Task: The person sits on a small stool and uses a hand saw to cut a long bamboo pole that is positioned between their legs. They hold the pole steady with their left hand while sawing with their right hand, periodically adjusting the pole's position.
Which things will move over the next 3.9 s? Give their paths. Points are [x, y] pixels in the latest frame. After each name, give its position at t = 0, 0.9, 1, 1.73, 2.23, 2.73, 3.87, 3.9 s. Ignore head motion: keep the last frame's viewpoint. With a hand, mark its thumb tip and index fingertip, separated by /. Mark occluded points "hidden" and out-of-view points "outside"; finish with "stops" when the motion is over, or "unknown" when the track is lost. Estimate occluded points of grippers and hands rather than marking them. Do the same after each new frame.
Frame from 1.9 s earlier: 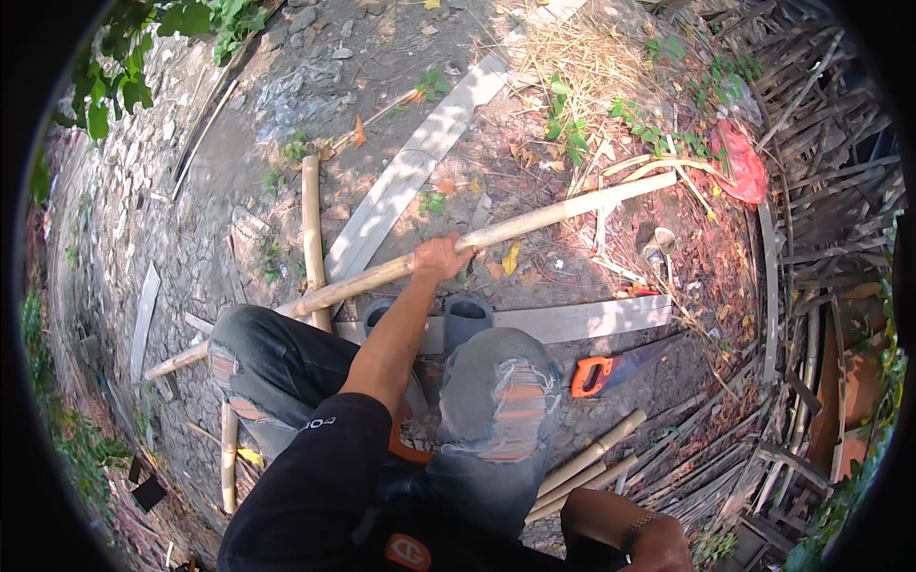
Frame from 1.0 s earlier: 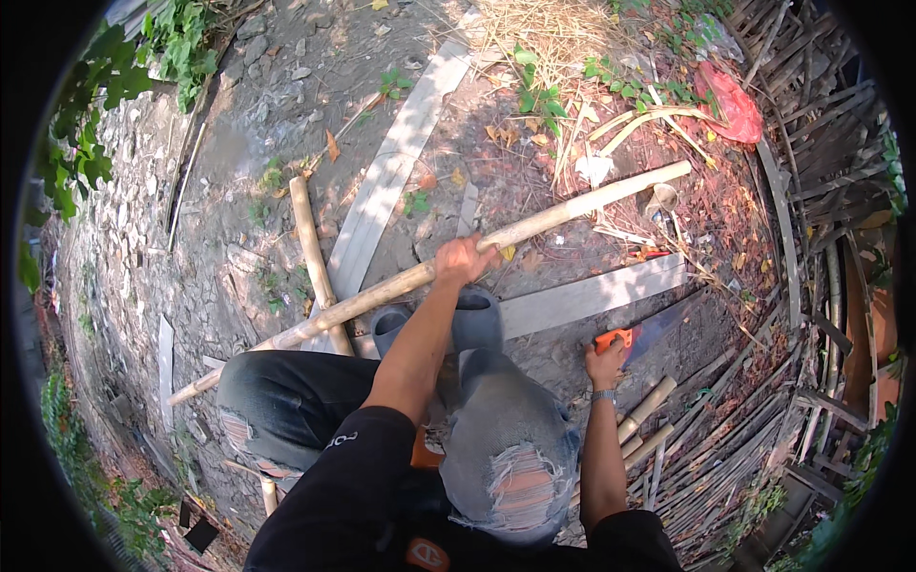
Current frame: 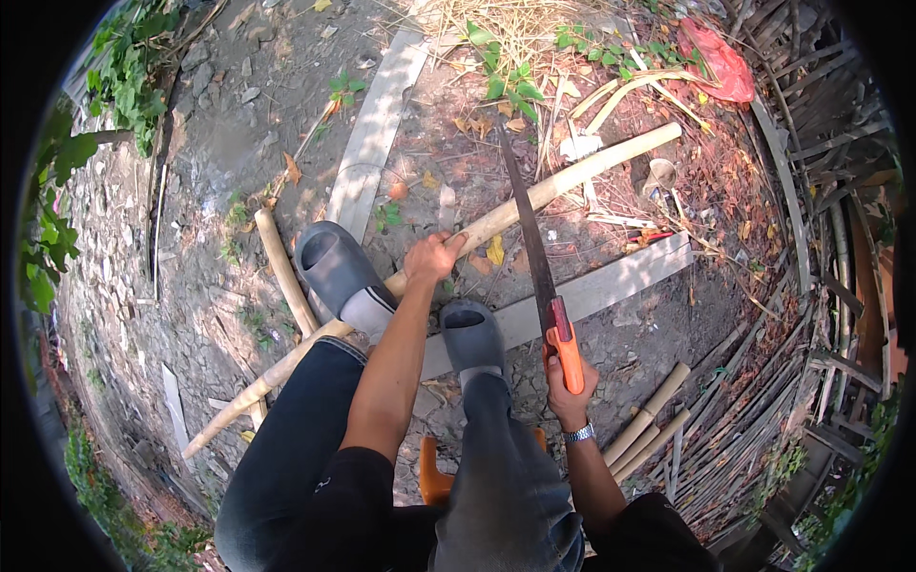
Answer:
hand saw with orange handle: [545, 286] [513, 307] [514, 307] [528, 331] [482, 240] [534, 353] [494, 251] [490, 241]
left hand: [466, 236]/[447, 237] [469, 246]/[451, 240] [470, 247]/[453, 241] [455, 267]/[447, 260] [454, 261]/[448, 257] [454, 267]/[448, 260] [461, 260]/[450, 252] [462, 260]/[451, 252]
right hand: [555, 357]/[554, 345] [533, 372]/[539, 373] [534, 372]/[539, 374] [551, 402]/[555, 406] [509, 300]/[515, 305] [549, 408]/[556, 417] [520, 324]/[523, 327] [521, 317]/[524, 321]

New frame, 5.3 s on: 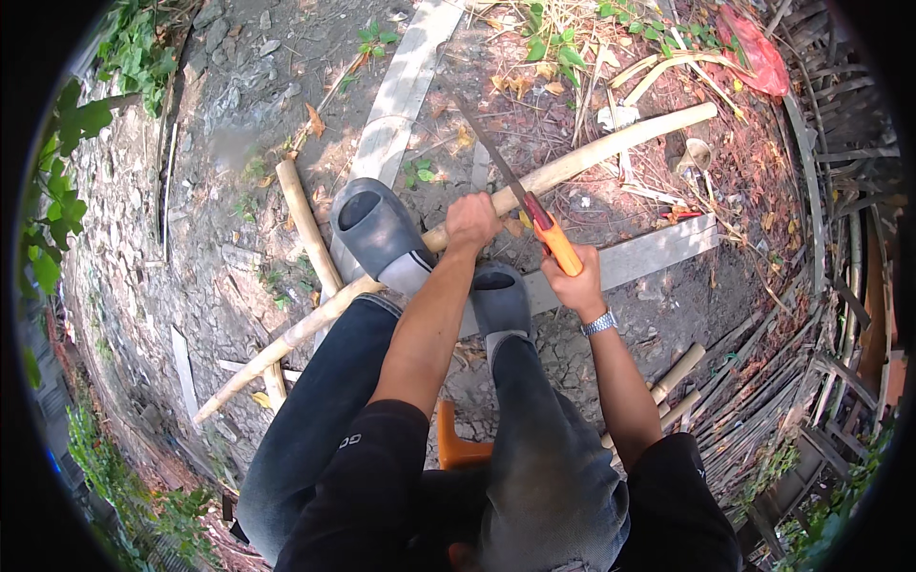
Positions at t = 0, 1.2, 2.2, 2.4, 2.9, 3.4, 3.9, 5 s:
long bamboo pole: [451, 230] [449, 225] [442, 232] [447, 228] [436, 229] [437, 230] [430, 217] [439, 225]
hand saw with orange handle: [521, 194] [523, 197] [575, 345] [545, 232] [576, 340] [563, 312] [522, 228] [532, 246]
left hand: [491, 223]/[479, 214] [491, 215]/[475, 208] [481, 221]/[469, 211] [488, 218]/[477, 207] [481, 217]/[465, 209] [474, 218]/[465, 210] [467, 215]/[453, 203] [477, 217]/[465, 204]
right hand: [548, 265]/[549, 269] [553, 268]/[557, 275] [589, 404]/[594, 412] [572, 298]/[573, 300] [594, 403]/[596, 405] [575, 375]/[580, 376] [539, 308]/[547, 311] [547, 316]/[554, 318]

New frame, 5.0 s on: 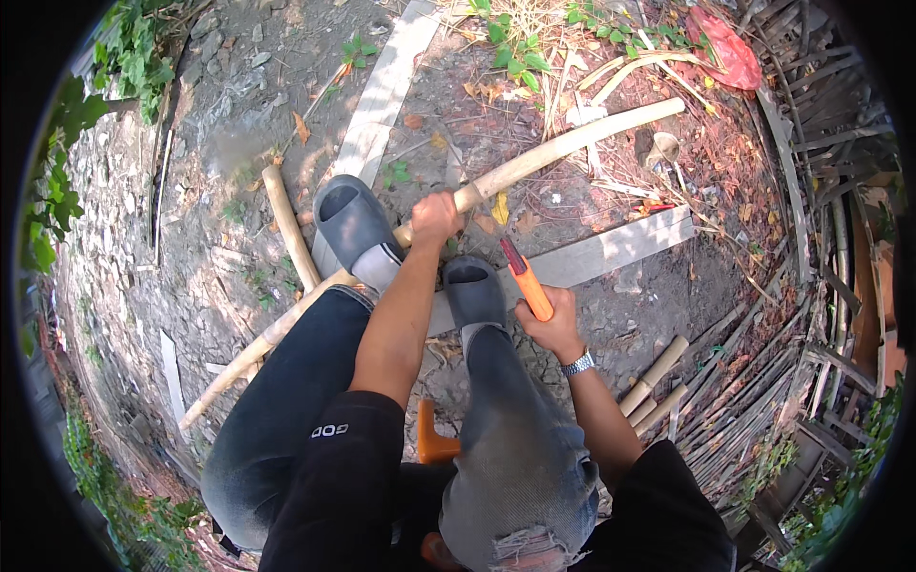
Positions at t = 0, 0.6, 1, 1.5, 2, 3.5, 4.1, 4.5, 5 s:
long bamboo pole: [419, 225] [397, 231] [405, 238] [407, 237] [398, 234] [405, 231] stops
hand saw with orange handle: [504, 236] [480, 244] [501, 264] [479, 221] [515, 305] [509, 277] [494, 228] [528, 283] [538, 326]
left hand: [456, 216]/[444, 205] [438, 223]/[424, 217] [438, 224]/[431, 221] [435, 223]/[429, 216] stops
right hand: [520, 303]/[528, 306] [495, 308]/[505, 316] [522, 330]/[529, 342] [503, 288]/[508, 294] [535, 379]/[536, 380] [526, 342]/[532, 350] [515, 293]/[523, 304] [545, 346]/[549, 355] [552, 390]/[553, 392]

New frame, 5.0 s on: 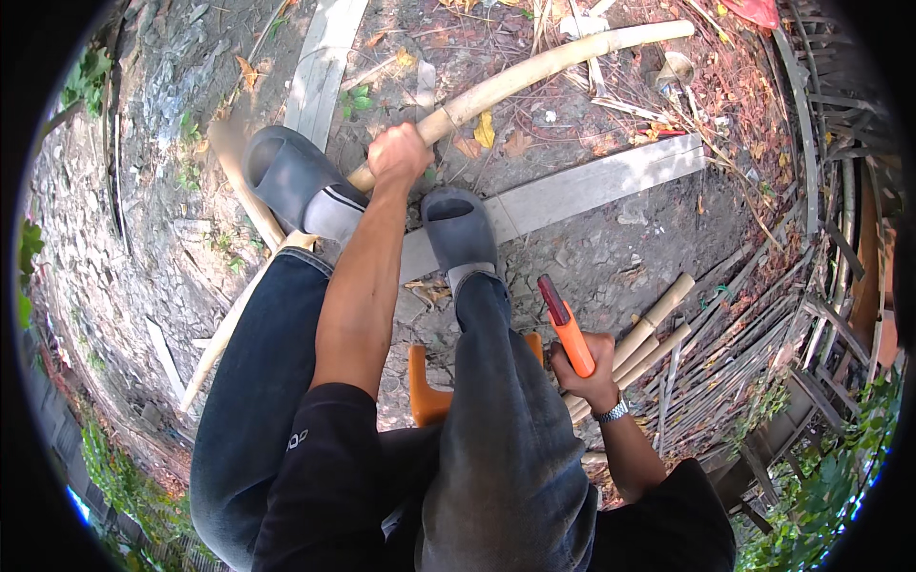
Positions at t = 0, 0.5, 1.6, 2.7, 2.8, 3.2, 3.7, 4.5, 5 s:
hand saw with orange handle: [537, 267] [525, 247] [531, 253] [555, 245] [568, 229] [524, 188] [487, 164] [496, 185] [545, 267]
right hand: [554, 343]/[556, 344] [536, 325]/[539, 327] [541, 320]/[548, 327] [591, 324]/[597, 332] [611, 336]/[622, 350] [547, 302]/[559, 297] [531, 271]/[524, 253] [537, 287]/[533, 274] [567, 341]/[565, 346]

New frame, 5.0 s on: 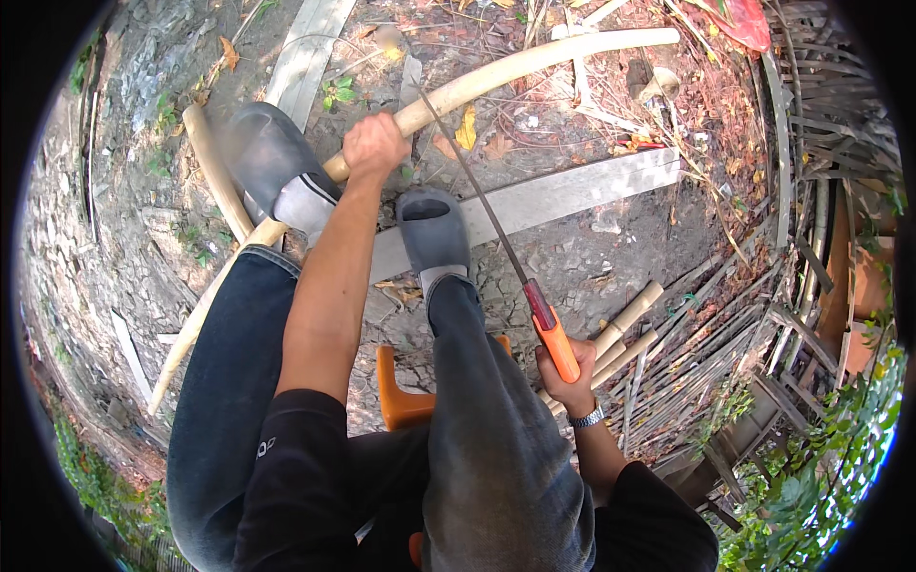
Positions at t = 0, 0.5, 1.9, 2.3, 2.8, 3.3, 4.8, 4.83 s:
hand saw with orange handle: [521, 273] [466, 142] [497, 163] [469, 157] [451, 132] [534, 264] [473, 164] [473, 172]
right hand: [541, 347]/[538, 352] [490, 203]/[490, 200] [530, 248]/[527, 239] [501, 243]/[500, 240] [490, 216]/[496, 219] [549, 335]/[552, 339] [508, 270]/[509, 274] [498, 248]/[501, 253]

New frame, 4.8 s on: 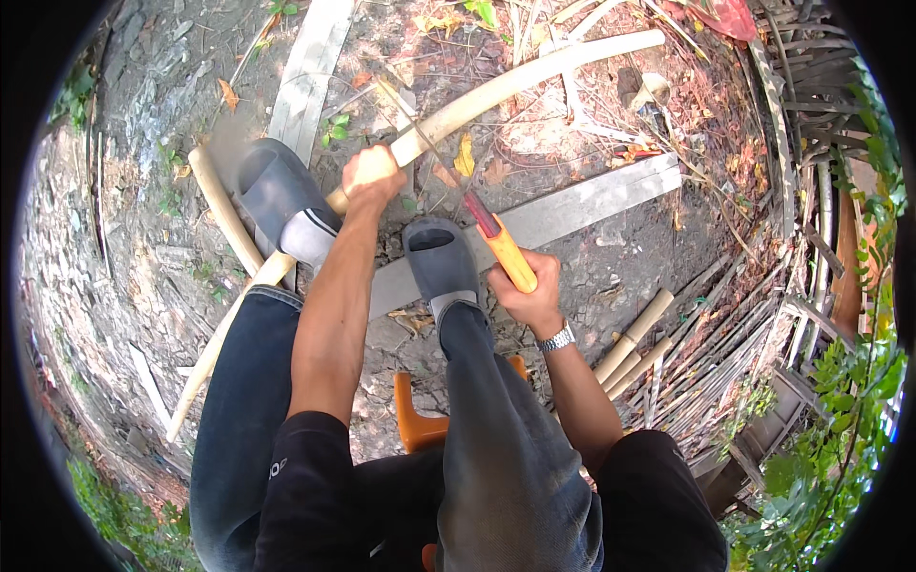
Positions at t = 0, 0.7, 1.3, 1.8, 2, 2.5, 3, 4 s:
hand saw with orange handle: [467, 194] [508, 277] [437, 154] [496, 167] [530, 209] [488, 227] [464, 186] [488, 207]
right hand: [496, 266]/[499, 271] [529, 359]/[532, 358] [467, 232]/[470, 224] [530, 273]/[532, 256] [556, 302]/[557, 298] [518, 303]/[522, 307] [495, 264]/[495, 264] [521, 287]/[521, 287]

